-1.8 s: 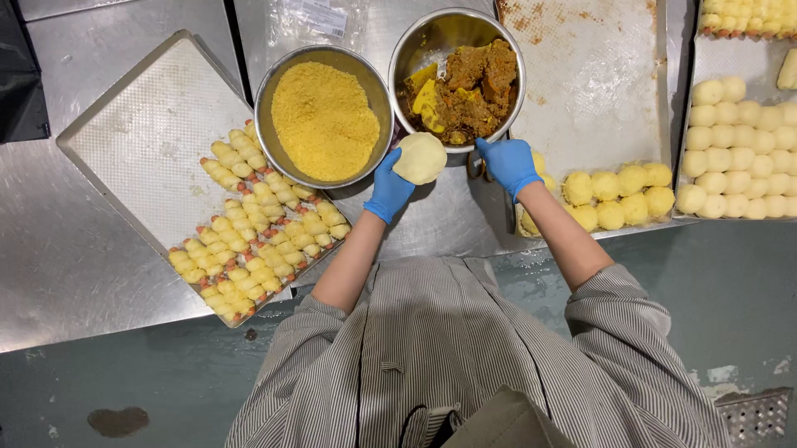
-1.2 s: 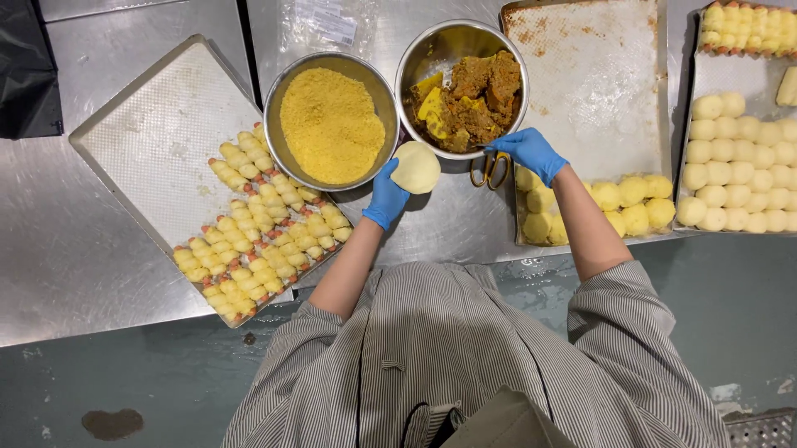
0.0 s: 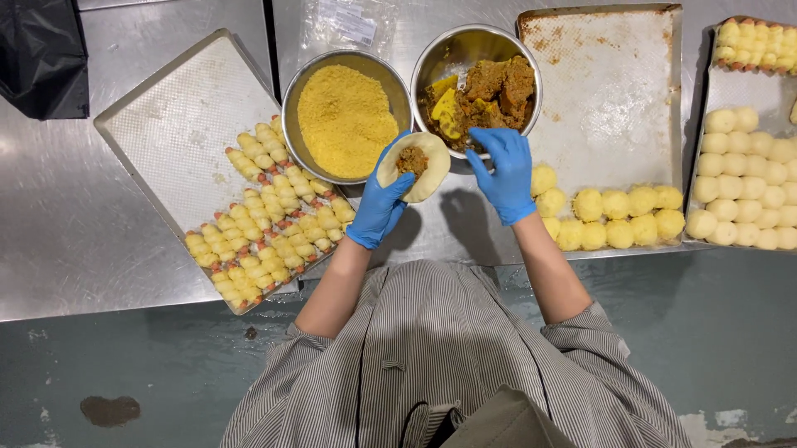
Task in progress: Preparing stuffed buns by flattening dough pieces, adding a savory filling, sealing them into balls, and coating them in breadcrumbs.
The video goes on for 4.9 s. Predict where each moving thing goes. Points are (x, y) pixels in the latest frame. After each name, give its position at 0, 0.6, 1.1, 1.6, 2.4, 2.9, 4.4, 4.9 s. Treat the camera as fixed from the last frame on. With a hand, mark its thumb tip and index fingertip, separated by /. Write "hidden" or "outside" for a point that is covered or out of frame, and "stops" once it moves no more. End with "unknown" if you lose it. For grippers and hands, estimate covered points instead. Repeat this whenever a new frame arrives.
pale dough piece: (415, 167) (404, 208) (406, 225) (402, 232) (412, 224) (424, 215) (416, 224) (417, 243)
metal spoon: (468, 142) (473, 158) stops
left hand: (414, 177)/(407, 138) (406, 212)/(402, 171) (407, 228)/(406, 185) (404, 232)/(401, 191) (401, 220)/(404, 199) (409, 213)/(406, 207) (429, 231)/(414, 192) (423, 203)/(444, 214)
right hand: (469, 151)/(474, 130) (432, 213)/(426, 196) (430, 217)/(432, 200) (424, 233)/(420, 221) (423, 231)/(419, 220) (439, 219)/(437, 200) (430, 231)/(426, 210) (425, 243)/(421, 226)

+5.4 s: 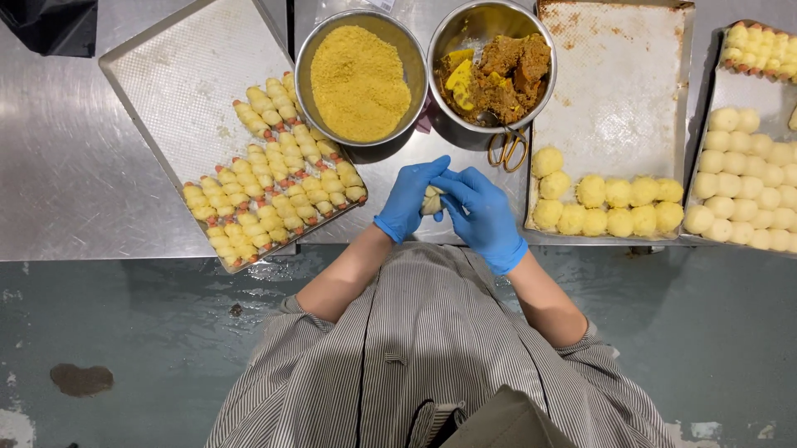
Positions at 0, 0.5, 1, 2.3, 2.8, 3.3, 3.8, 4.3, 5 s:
pale dough piece: (432, 199) (433, 196) (428, 191) (426, 167) (424, 174) (421, 181) (424, 196) (386, 150) (329, 81)
left hand: (442, 159)/(455, 179) (424, 160)/(446, 181) (419, 159)/(442, 174) (394, 153)/(416, 144) (420, 165)/(425, 151) (387, 155)/(424, 146) (412, 189)/(427, 181) (341, 88)/(319, 69) (453, 190)/(449, 183)
right hand: (446, 201)/(436, 177) (448, 203)/(430, 182) (438, 204)/(425, 183) (425, 217)/(442, 175) (443, 194)/(434, 182) (453, 202)/(442, 174) (400, 188)/(406, 142) (472, 204)/(488, 171) (685, 189)/(717, 176)

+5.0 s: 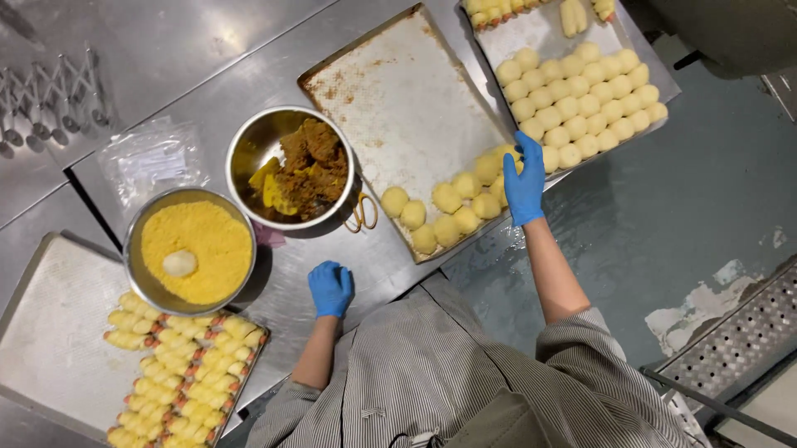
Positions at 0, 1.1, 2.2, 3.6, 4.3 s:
pale dough piece: (527, 59) (532, 13) (321, 278) (330, 279) (323, 269)
left hand: (346, 268)/(338, 266) (345, 268)/(333, 265) (340, 303)/(332, 278) (328, 276)/(316, 250) (346, 302)/(336, 277)
right hand: (506, 156)/(519, 132) (524, 20)/(544, 0) (339, 304)/(321, 279) (345, 278)/(322, 253) (352, 303)/(338, 274)

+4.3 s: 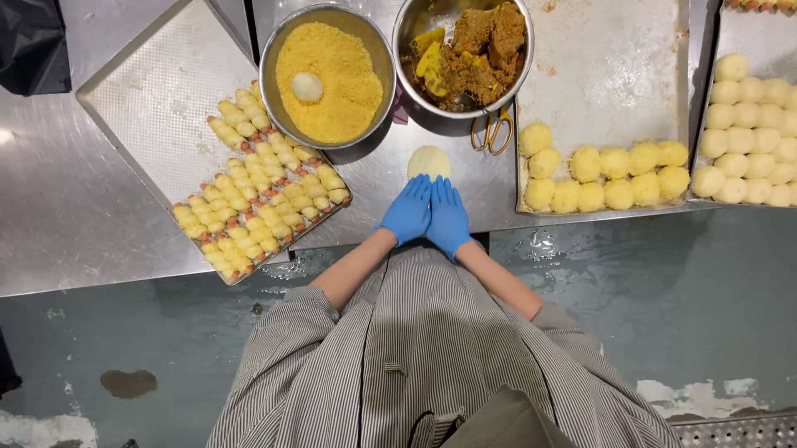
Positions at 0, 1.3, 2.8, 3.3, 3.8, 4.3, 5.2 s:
pale dough piece: (430, 168) (428, 163) (439, 161) (438, 175) (421, 157) (451, 152) (450, 172)
left hand: (425, 211)/(428, 184) (429, 168)/(426, 136) (431, 153)/(428, 135) (443, 167)/(440, 162) (395, 126)/(436, 128) (442, 151)/(448, 144) (420, 158)/(432, 153)
right hand: (430, 215)/(434, 181) (433, 165)/(432, 136) (429, 205)/(435, 185) (441, 173)/(448, 144) (442, 178)/(425, 150) (462, 135)/(460, 137) (492, 164)/(480, 153)

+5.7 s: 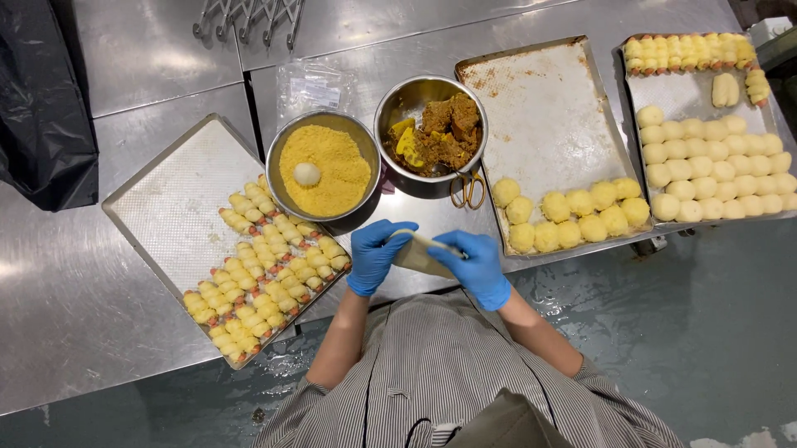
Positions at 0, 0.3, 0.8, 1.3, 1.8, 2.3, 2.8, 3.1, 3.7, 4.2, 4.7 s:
pale dough piece: (423, 254) (421, 261) (419, 229) (420, 220) (425, 230) (421, 228) (430, 233) (436, 233) (422, 221) (384, 213) (408, 205)
metal spoon: (455, 173) (455, 173) hidden hidden hidden hidden hidden hidden hidden (452, 174) (449, 157)
left hand: (408, 235)/(411, 226) (442, 270)/(448, 243) (413, 225)/(433, 205) (411, 228)/(428, 206) (417, 234)/(435, 218) (404, 236)/(418, 214) (404, 239)/(422, 223) (412, 236)/(433, 220) (402, 225)/(421, 210) (368, 214)/(379, 205) (397, 201)/(408, 196)
right hand: (434, 248)/(437, 243) (423, 251)/(426, 237) (407, 237)/(415, 191) (407, 244)/(419, 197) (417, 236)/(433, 186) (454, 223)/(469, 177) (444, 232)/(452, 193) (437, 235)/(447, 198) (438, 210)/(449, 177) (457, 179)/(461, 178) (462, 168)/(463, 168)

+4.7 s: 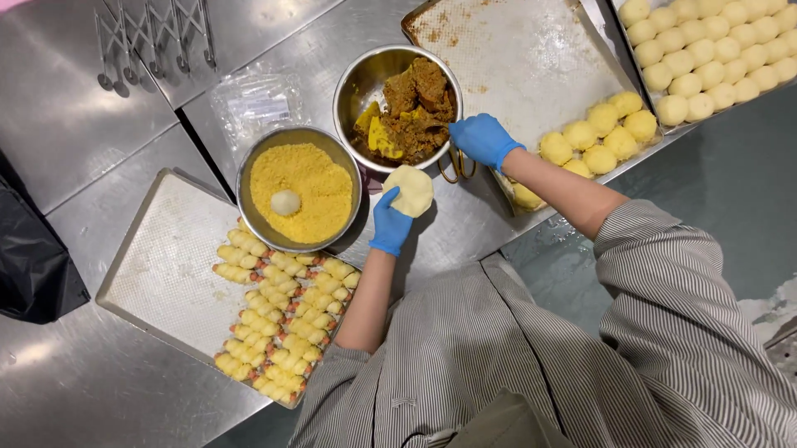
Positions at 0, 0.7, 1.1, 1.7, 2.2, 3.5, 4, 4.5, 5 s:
pale dough piece: (408, 190) (410, 185) (407, 182) (406, 183) (404, 184) (394, 165) (388, 198) (394, 216) (405, 217)
metal spoon: (442, 128) (436, 126) (455, 124) (437, 147) (441, 145) (440, 134) (449, 151) stops
left hand: (395, 191)/(405, 178) (396, 187)/(405, 174) (392, 186)/(401, 173) (389, 185)/(400, 173) (387, 189)/(397, 174) (379, 174)/(382, 154) (389, 206)/(376, 181) (397, 223)/(381, 194) (414, 222)/(386, 189)
right hand: (459, 135)/(460, 133) (456, 130)/(452, 127) (468, 140)/(470, 136) (452, 162)/(448, 154) (452, 150)/(444, 145) (457, 149)/(450, 135) (439, 172)/(435, 164) (429, 219)/(423, 209) (425, 214)/(421, 200)

